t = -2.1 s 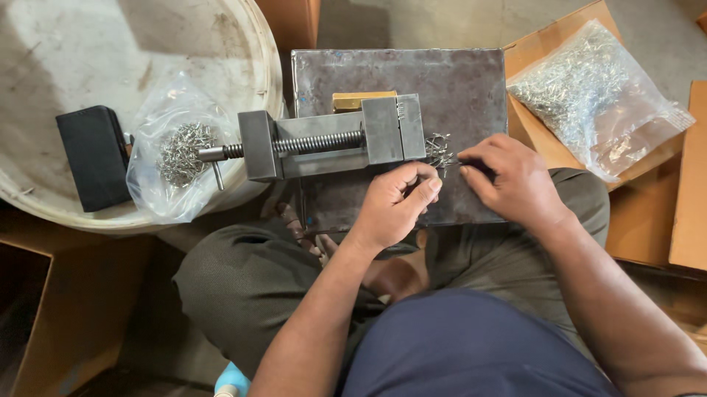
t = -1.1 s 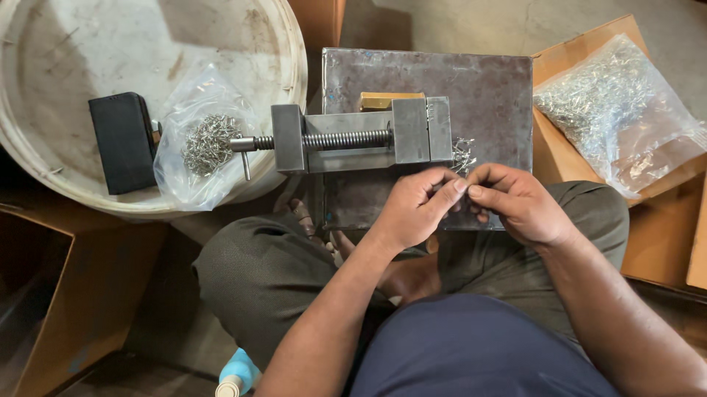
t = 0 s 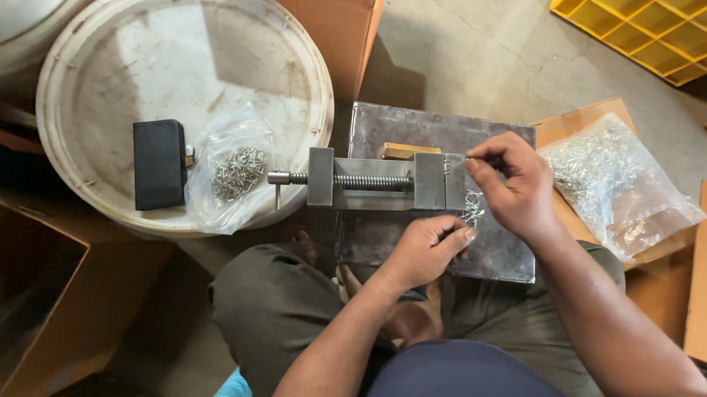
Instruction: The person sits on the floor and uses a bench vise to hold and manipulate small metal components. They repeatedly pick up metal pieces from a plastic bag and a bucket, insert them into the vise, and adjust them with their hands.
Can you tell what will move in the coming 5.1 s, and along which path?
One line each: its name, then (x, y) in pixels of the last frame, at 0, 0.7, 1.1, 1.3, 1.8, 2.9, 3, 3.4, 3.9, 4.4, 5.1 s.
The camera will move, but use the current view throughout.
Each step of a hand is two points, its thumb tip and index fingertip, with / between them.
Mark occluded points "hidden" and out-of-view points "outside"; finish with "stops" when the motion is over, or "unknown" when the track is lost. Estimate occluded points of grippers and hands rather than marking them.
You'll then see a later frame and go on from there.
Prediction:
small metal pin: hidden hidden hidden (466, 229) (466, 227) hidden hidden hidden (479, 234) (471, 234) (487, 207)
left hand: (470, 233)/(470, 243) (472, 234)/(473, 242) (464, 231)/(471, 238) (458, 231)/(467, 229) (463, 234)/(476, 222) (478, 250)/(471, 263) (479, 251)/(468, 267) (475, 250)/(466, 270) (476, 244)/(478, 245) (464, 234)/(465, 241) (470, 238)/(469, 244)
right hand: (473, 161)/(476, 157) (459, 161)/(459, 155) (490, 210)/(482, 199) (478, 235)/(465, 224) (474, 236)/(468, 232) (486, 254)/(481, 239) (485, 257)/(481, 238) (485, 261)/(480, 237) (488, 242)/(487, 230) (483, 240)/(475, 231) (499, 209)/(498, 205)

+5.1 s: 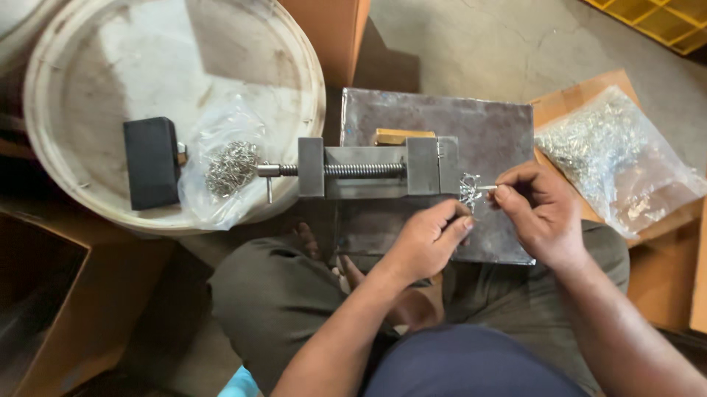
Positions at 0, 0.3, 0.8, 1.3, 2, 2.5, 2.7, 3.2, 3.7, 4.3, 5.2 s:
small cluster of metal pins: (470, 191) (470, 191) (470, 191) (470, 191) (470, 191) (470, 191) (470, 191) (470, 191) (484, 187) (486, 206) (464, 205)
small metal pin: (486, 189) (448, 158) (445, 162) hidden hidden hidden hidden hidden hidden hidden hidden
small metal pin: hidden hidden hidden (478, 221) (479, 207) (445, 159) (443, 160) hidden hidden hidden hidden
left hand: (469, 221)/(468, 227) (472, 228)/(469, 233) (474, 229)/(472, 233) (470, 222)/(472, 228) (472, 224)/(475, 222) (481, 239)/(476, 233) (482, 239)/(477, 233) (467, 239)/(450, 245) (469, 239)/(459, 234) (466, 219)/(455, 206) (467, 216)/(463, 211)
right hand: (498, 190)/(497, 186) (462, 162)/(466, 153) (453, 164)/(458, 157) (489, 197)/(487, 188) (486, 207)/(489, 200) (455, 161)/(458, 154) (451, 164)/(453, 155) (493, 173)/(493, 165) (471, 204)/(475, 193) (484, 209)/(487, 203) (474, 208)/(469, 209)

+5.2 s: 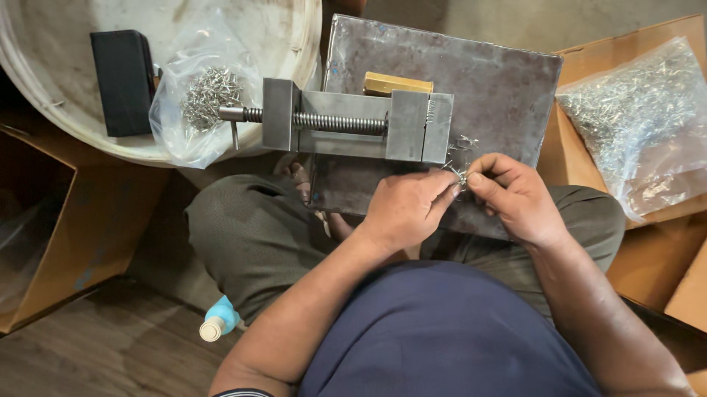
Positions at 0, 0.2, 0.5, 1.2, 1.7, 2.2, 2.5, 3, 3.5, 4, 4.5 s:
small metal pin: hidden hidden (460, 189) (485, 156) (445, 121) (440, 124) (445, 122) (441, 125) hidden hidden hidden
small metal pin: hidden hidden hidden hidden hidden hidden hidden hidden (460, 187) (459, 186) (448, 121)
left hand: (458, 189)/(456, 183) (457, 190)/(452, 188) (456, 194)/(446, 194) (454, 189)/(459, 190) (455, 190)/(460, 191) (454, 191)/(461, 191) (454, 191)/(460, 191) (455, 193)/(461, 192) (451, 189)/(457, 200) (451, 191)/(459, 202) (465, 206)/(463, 197)
right hand: (474, 179)/(469, 178) (475, 183)/(469, 175) (468, 194)/(467, 184) (493, 162)/(493, 156) (459, 123)/(460, 114) (453, 124)/(454, 115) (458, 123)/(462, 114) (449, 128)/(450, 117) (469, 192)/(466, 174) (468, 191)/(468, 184) (462, 122)/(463, 115)

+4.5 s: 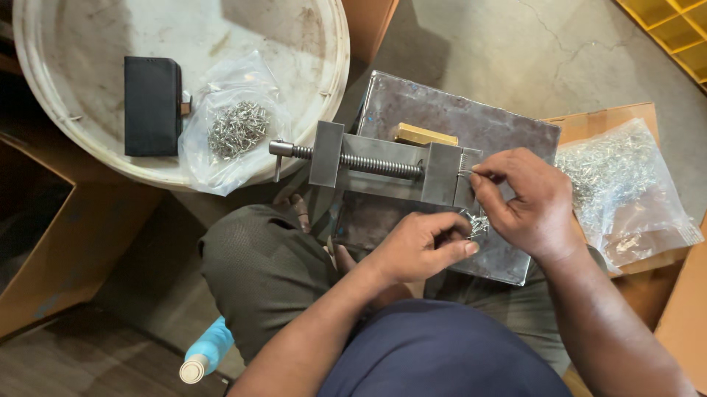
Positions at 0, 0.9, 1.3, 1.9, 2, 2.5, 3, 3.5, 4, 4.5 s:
small metal pin: hidden hidden hidden hidden hidden hidden hidden hidden (477, 236) (478, 194)
left hand: (473, 248)/(468, 240) (476, 252)/(470, 241) (475, 247)/(469, 237) (474, 252)/(469, 240) (474, 252)/(470, 241) (460, 238)/(458, 232) (462, 239)/(459, 231) (474, 250)/(470, 230) stops
right hand: (477, 175)/(479, 169) (470, 177)/(471, 167) (477, 181)/(480, 169) (466, 169)/(473, 163) (472, 168)/(475, 163) (496, 212)/(496, 203) (486, 220)/(488, 216) (485, 223)/(492, 218) (487, 240)/(484, 233) (492, 194)/(495, 187)

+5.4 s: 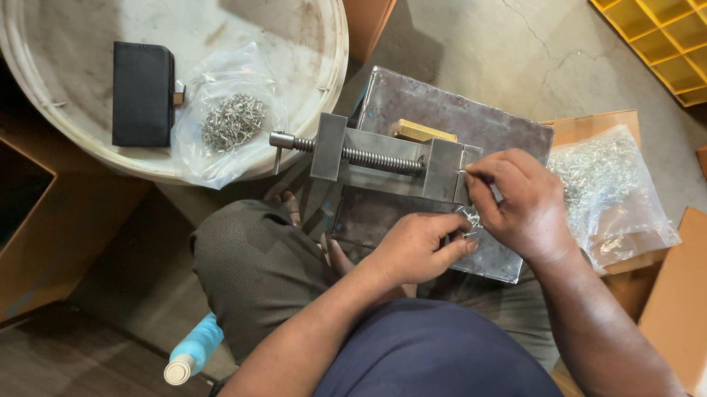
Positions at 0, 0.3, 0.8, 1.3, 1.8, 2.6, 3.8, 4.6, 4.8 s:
left hand: (473, 246)/(467, 234) (473, 246)/(467, 234) (474, 245)/(467, 233) (476, 247)/(462, 238) (476, 247)/(469, 234) (475, 248)/(470, 235) (463, 245)/(462, 231) (455, 234)/(457, 219) (455, 235)/(458, 219)
right hand: (472, 176)/(474, 169) (474, 175)/(476, 169) (475, 176)/(478, 170) (474, 177)/(475, 170) (474, 173)/(476, 167) (476, 169)/(478, 162) (498, 184)/(499, 175) (451, 243)/(465, 234) (455, 235)/(465, 230)

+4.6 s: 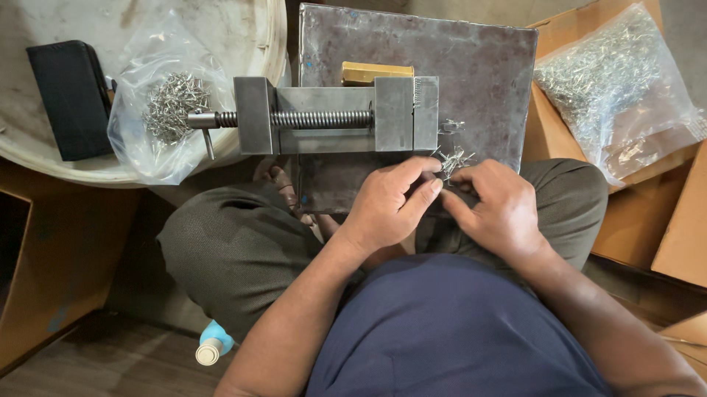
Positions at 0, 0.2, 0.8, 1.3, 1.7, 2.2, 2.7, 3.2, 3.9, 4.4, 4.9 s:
small metal pin: hidden hidden hidden hidden hidden (452, 182) (454, 183) (460, 160) (432, 113) hidden hidden
left hand: (437, 185)/(439, 167) (437, 185)/(439, 167) (440, 192)/(440, 165) (440, 189)/(443, 168) (439, 191)/(442, 169) (445, 188)/(448, 177) (449, 191)/(444, 188) (452, 195)/(448, 189) (450, 197)/(449, 192) (450, 196)/(449, 195) (446, 199)/(449, 207)
right hand: (443, 192)/(457, 180) (447, 183)/(457, 175) (485, 172)/(478, 175) (460, 190)/(464, 177) (461, 187)/(465, 185) (466, 174)/(458, 182) (465, 190)/(462, 184) (471, 162)/(472, 157) (444, 120)/(448, 109) (459, 120)/(457, 103) (463, 201)/(464, 192)

